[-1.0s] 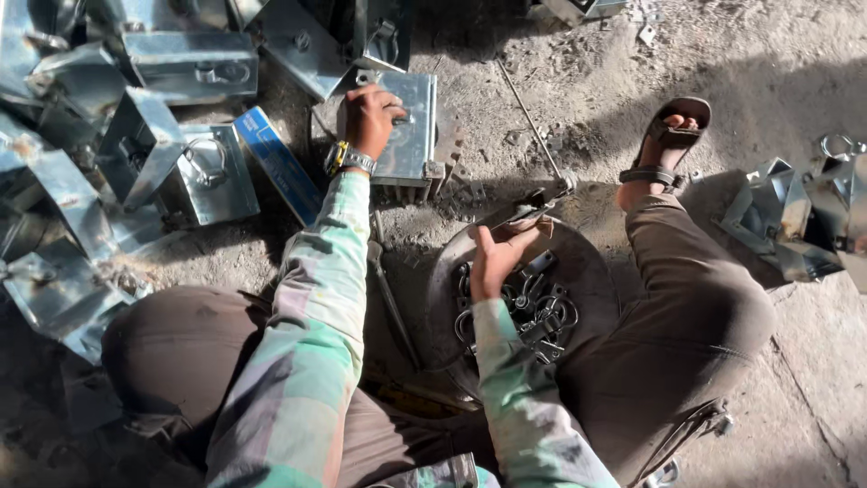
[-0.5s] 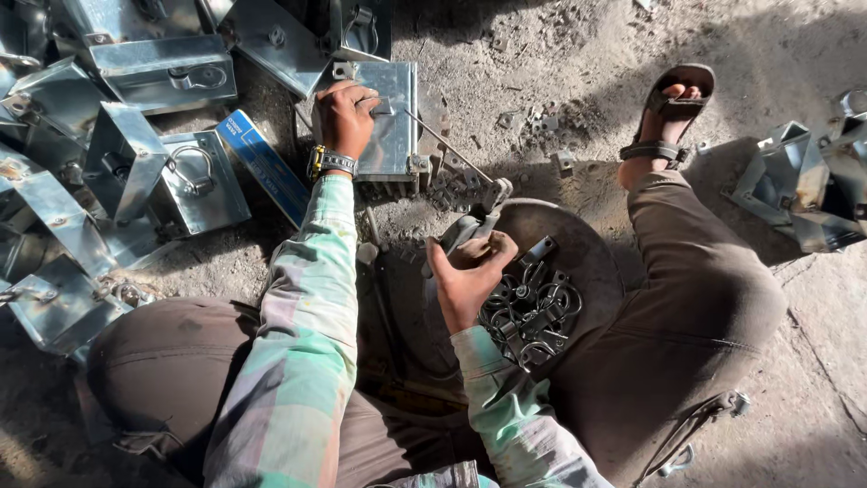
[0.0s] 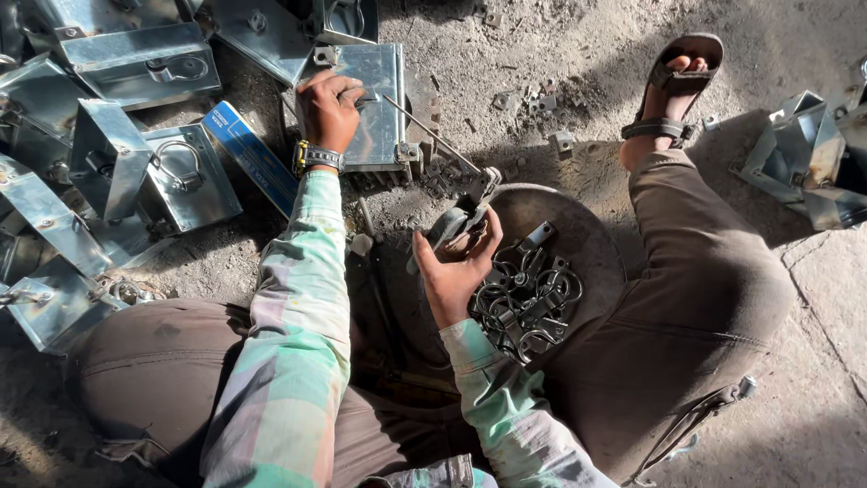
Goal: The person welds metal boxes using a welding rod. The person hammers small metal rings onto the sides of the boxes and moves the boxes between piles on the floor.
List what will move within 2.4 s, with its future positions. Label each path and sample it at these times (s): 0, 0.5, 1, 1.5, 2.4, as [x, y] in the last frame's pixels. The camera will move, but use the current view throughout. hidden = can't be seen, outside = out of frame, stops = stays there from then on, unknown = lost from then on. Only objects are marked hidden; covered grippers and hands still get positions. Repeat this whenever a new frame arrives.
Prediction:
welding electrode holder with rod: [463, 218] [464, 214] [461, 208] [457, 206] [475, 204]

